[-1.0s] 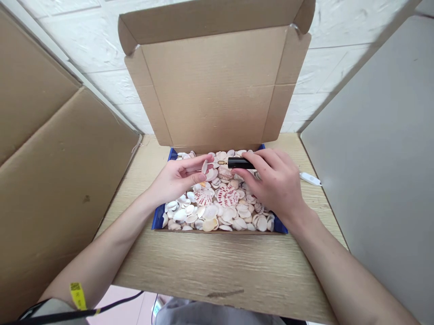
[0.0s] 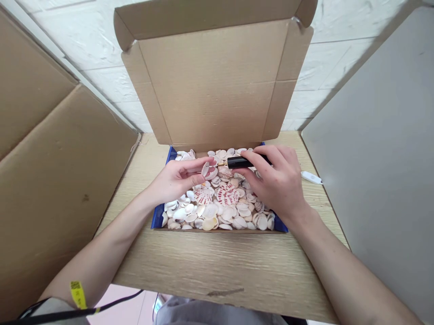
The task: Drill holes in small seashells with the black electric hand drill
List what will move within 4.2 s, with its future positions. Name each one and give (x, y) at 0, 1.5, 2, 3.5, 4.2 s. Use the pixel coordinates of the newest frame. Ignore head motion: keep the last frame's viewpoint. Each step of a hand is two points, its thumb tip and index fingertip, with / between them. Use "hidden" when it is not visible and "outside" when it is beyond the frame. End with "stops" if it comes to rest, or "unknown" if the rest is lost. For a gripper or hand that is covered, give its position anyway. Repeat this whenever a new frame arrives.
right hand: (236, 168)/(241, 154) (231, 171)/(241, 160) (232, 172)/(244, 163) (232, 172)/(241, 160) (230, 174)/(238, 163)

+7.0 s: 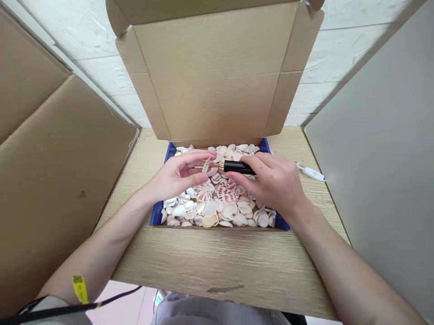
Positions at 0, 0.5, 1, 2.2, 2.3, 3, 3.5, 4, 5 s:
black electric hand drill: (239, 167) (242, 163) (243, 160) stops
left hand: (211, 178)/(219, 157) (209, 170)/(216, 159) (209, 174)/(219, 160) (209, 174)/(218, 163) (208, 174)/(218, 160) (209, 174)/(217, 164) (206, 174)/(217, 164) (208, 176)/(218, 169) (209, 178)/(217, 164)
right hand: (228, 173)/(243, 164) (230, 170)/(243, 160) (235, 166)/(242, 153) (235, 165)/(244, 153) (232, 166)/(242, 156) (234, 166)/(245, 153) (231, 168)/(243, 156) (236, 164)/(246, 151) (237, 165)/(242, 152)

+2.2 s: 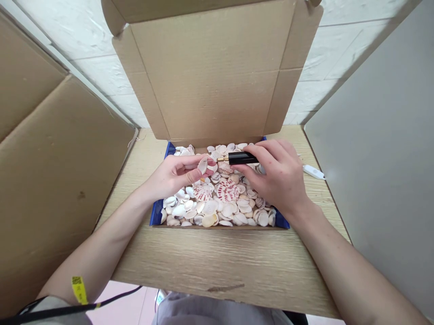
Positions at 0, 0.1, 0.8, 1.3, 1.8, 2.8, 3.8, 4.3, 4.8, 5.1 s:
right hand: (234, 164)/(243, 152) (231, 166)/(242, 155) (233, 165)/(244, 152) (230, 167)/(242, 155) (235, 163)/(246, 150) (236, 164)/(241, 151) (229, 171)/(242, 164) (233, 166)/(243, 152) stops

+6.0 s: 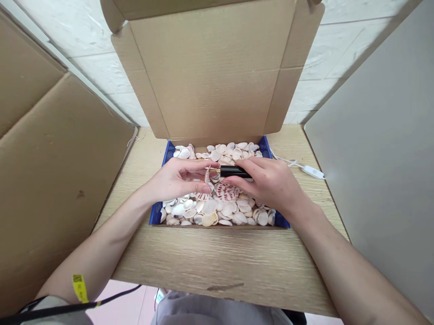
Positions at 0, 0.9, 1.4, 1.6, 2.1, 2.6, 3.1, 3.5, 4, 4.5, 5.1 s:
black electric hand drill: (235, 172) (233, 171) (234, 168) (238, 162) (241, 159) (242, 156) (243, 154) (244, 155) (242, 159) (241, 160) (242, 157)
small white seashell: (207, 175) (206, 170) (207, 165) (203, 158) (201, 161) (202, 163) stops
left hand: (212, 192)/(221, 165) (212, 182)/(219, 157) (212, 178)/(215, 160) (208, 167)/(211, 150) (204, 166)/(212, 148) (205, 166)/(211, 151) (205, 165)/(211, 150) (207, 168)/(213, 152) stops
right hand: (225, 178)/(238, 170) (225, 181)/(233, 169) (227, 175)/(236, 166) (229, 169)/(240, 159) (231, 165)/(241, 156) (235, 163)/(242, 149) (236, 160)/(243, 147) (236, 160)/(244, 148) (234, 165)/(243, 153) (231, 165)/(241, 155) (236, 162)/(242, 149)

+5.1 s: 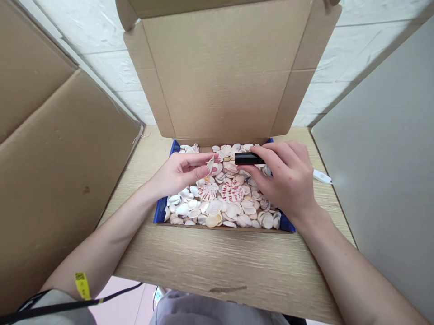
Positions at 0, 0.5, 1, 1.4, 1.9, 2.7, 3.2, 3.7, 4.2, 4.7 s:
right hand: (243, 163)/(249, 150) (243, 164)/(249, 151) (236, 168)/(248, 161) (236, 168)/(248, 161) (240, 165)/(248, 153) (237, 167)/(247, 155) (239, 166)/(246, 154) (236, 169)/(246, 157) (237, 169)/(243, 156) (239, 168)/(243, 155)

